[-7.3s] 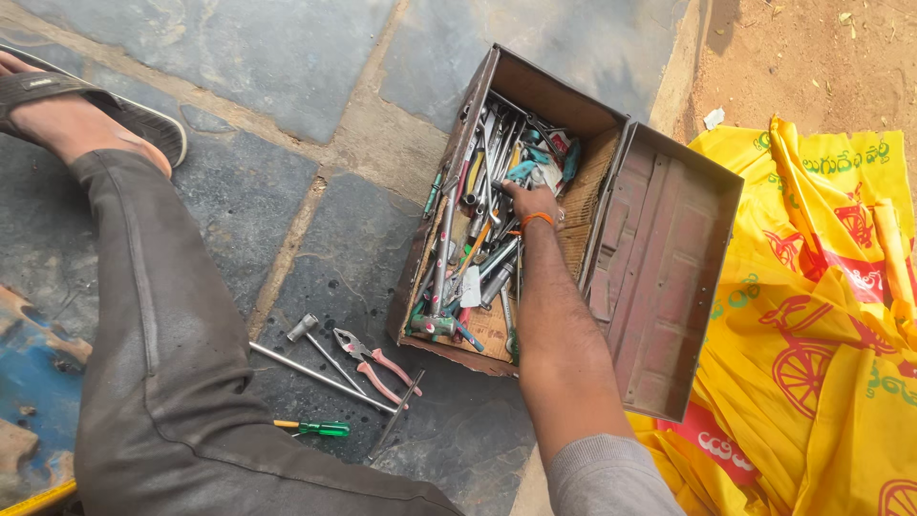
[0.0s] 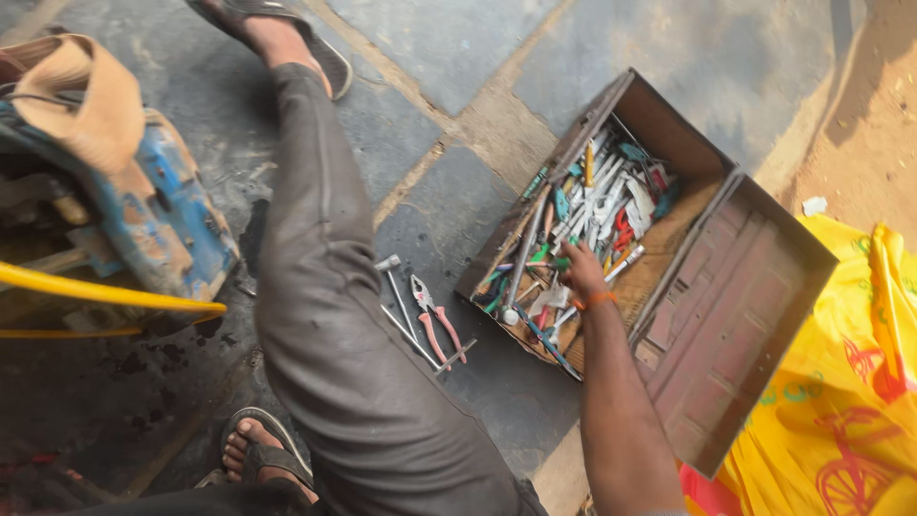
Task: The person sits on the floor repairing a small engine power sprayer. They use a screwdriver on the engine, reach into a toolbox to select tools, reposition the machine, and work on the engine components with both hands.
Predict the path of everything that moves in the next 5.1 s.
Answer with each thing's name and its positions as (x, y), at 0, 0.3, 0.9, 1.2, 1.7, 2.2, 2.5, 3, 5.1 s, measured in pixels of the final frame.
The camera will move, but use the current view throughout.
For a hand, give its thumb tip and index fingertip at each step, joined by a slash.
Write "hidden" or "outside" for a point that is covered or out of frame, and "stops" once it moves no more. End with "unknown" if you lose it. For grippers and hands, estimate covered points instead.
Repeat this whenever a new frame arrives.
engine power sprayer with yellow tank: (72, 201) (72, 201) (72, 201) (72, 201) (72, 201) (39, 207) (78, 212) (81, 224) hidden
small green-handled screwdriver: hidden hidden hidden hidden hidden hidden (213, 280) (190, 292) (181, 298)
right hand: (557, 241)/(558, 236) (562, 276)/(573, 275) (615, 144)/(623, 151) (600, 152)/(618, 149) (433, 227)/(418, 221) (192, 294)/(199, 300) (201, 288)/(227, 295) (191, 288)/(195, 313) (169, 309)/(200, 314)

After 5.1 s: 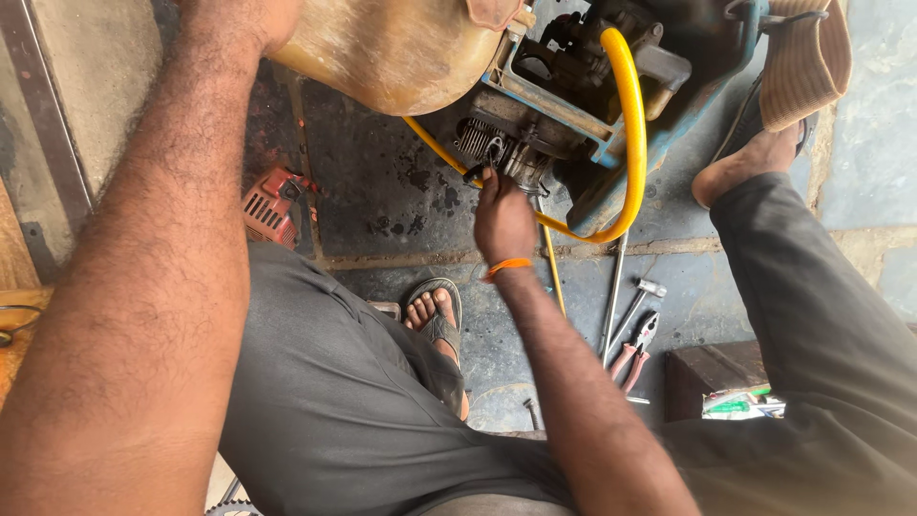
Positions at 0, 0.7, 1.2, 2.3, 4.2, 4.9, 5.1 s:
engine power sprayer with yellow tank: hidden hidden (497, 55) hidden (499, 44) (470, 20) (470, 22)
small green-handled screwdriver: (494, 166) (500, 168) (493, 165) hidden (497, 173) (690, 178) (695, 157)
right hand: (487, 169)/(487, 186) (500, 174)/(481, 196) (487, 168)/(476, 176) (512, 163)/(526, 157) (492, 188)/(512, 198) (640, 168)/(693, 185) (650, 157)/(700, 163)

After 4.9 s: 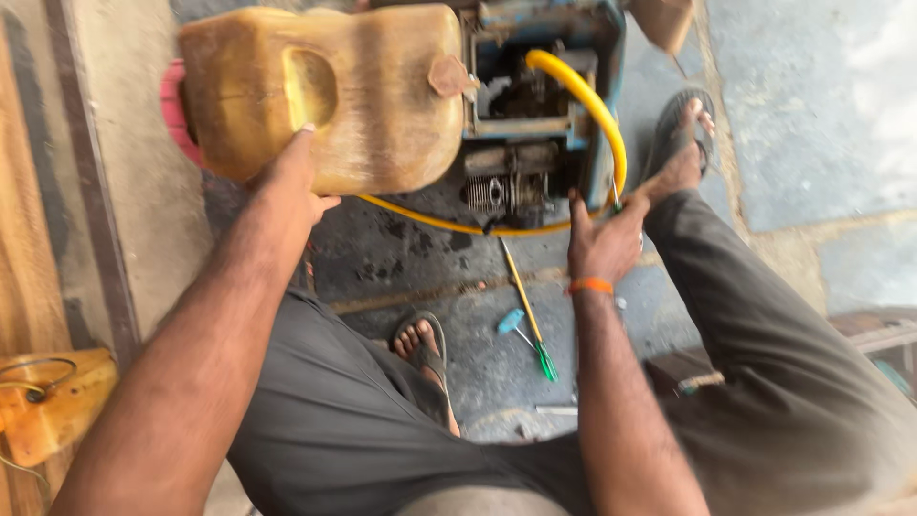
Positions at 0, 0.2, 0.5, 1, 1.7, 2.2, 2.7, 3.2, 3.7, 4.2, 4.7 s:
engine power sprayer with yellow tank: (423, 103) (423, 105) (429, 106) (435, 129) (423, 136) stops
small green-handled screwdriver: (615, 198) (614, 181) (623, 163) (663, 197) (520, 235) (517, 231) (516, 226) (518, 232) (518, 231) (518, 231) (521, 224)
left hand: (307, 123)/(296, 142) (287, 131)/(313, 162) (303, 136)/(329, 163) (305, 157)/(335, 195) (540, 149)/(514, 115) (546, 153)/(511, 138) (548, 148)/(511, 135) (550, 152)/(512, 140) stops
right hand: (573, 196)/(619, 204) (579, 185)/(620, 186) (588, 181)/(628, 190) (650, 198)/(649, 214) (524, 241)/(516, 259) (517, 233)/(514, 249) (518, 231)/(517, 242) (519, 237)/(512, 258) (513, 241)/(507, 259) (513, 232)/(513, 254) (520, 228)/(508, 258)

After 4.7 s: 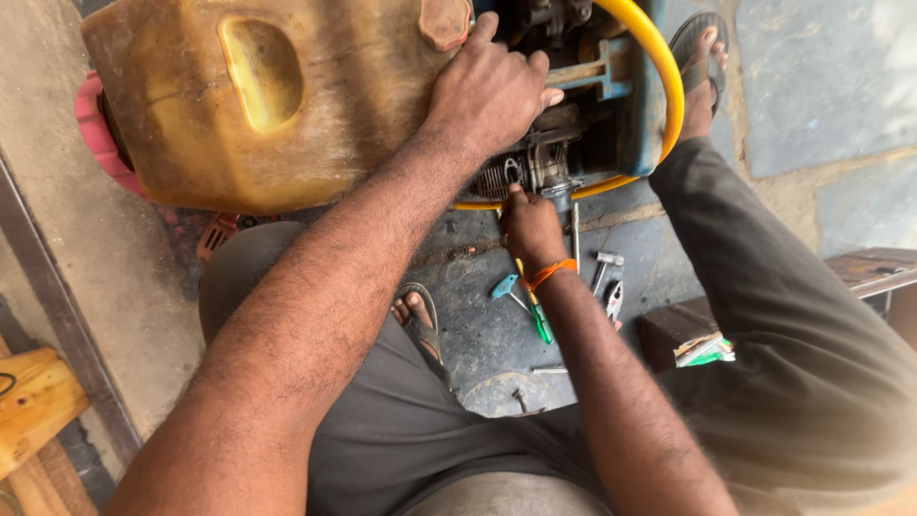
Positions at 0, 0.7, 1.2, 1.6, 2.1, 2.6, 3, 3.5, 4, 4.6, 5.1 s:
engine power sprayer with yellow tank: (404, 86) (406, 88) (402, 87) (403, 85) (400, 87) (392, 92) (394, 89) (395, 89) (396, 89) (399, 84) (415, 115)
small green-handled screwdriver: (513, 181) (515, 183) (514, 181) (516, 198) (514, 194) (506, 186) (507, 183) (508, 186) (504, 186) (517, 207) (534, 192)
left hand: (558, 98)/(512, 87) (554, 99)/(508, 87) (554, 97)/(509, 83) (557, 96)/(515, 74) (550, 105)/(516, 81) (541, 105)/(509, 81) (542, 104)/(511, 79) (548, 105)/(516, 82) (545, 105)/(512, 82) (555, 108)/(512, 87) (576, 86)/(536, 74)
right hand: (512, 186)/(499, 219) (515, 190)/(508, 216) (513, 187)/(506, 215) (504, 207)/(518, 219) (513, 196)/(522, 205) (507, 190)/(505, 218) (509, 191)/(507, 217) (510, 189)/(522, 209) (502, 192)/(516, 212) (522, 200)/(506, 225) (535, 200)/(518, 215)

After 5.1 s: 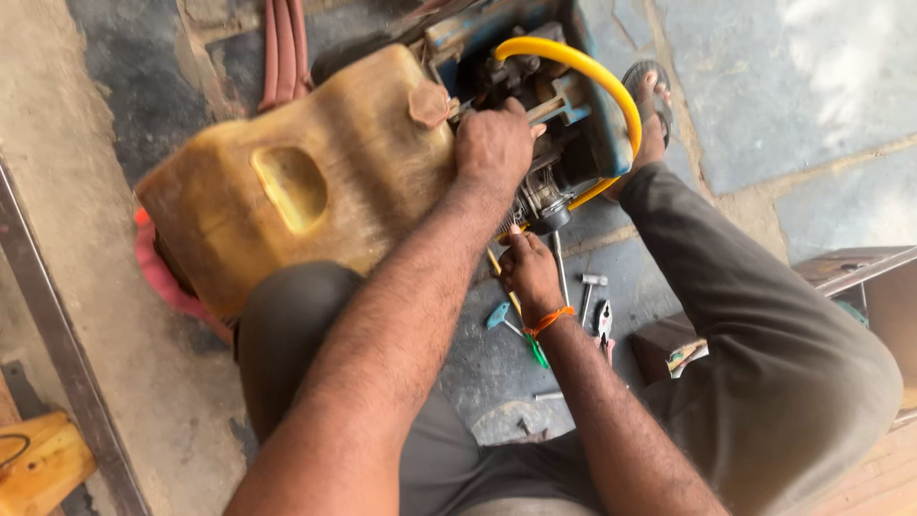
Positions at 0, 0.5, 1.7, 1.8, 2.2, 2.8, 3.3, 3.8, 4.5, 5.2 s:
engine power sprayer with yellow tank: (401, 165) (413, 150) (426, 158) (425, 159) (424, 158) (420, 158) (406, 144) stops
small green-handled screwdriver: (514, 224) (529, 183) (530, 195) (533, 191) (531, 193) (529, 185) (524, 184) stops
left hand: (540, 128)/(504, 122) (521, 88)/(480, 95) (537, 97)/(508, 106) (537, 98)/(506, 105) (533, 96)/(502, 105) (529, 97)/(498, 108) (508, 89)/(476, 93) (511, 90)/(478, 97) (505, 92)/(474, 97) (515, 95)/(483, 102)
right hand: (516, 230)/(503, 246) (528, 188)/(515, 203) (530, 189)/(521, 212) (531, 188)/(523, 213) (525, 201)/(537, 216) (528, 187)/(535, 212) (525, 188)/(532, 203) (522, 184)/(517, 206) (518, 186)/(508, 215) (521, 191)/(531, 210)

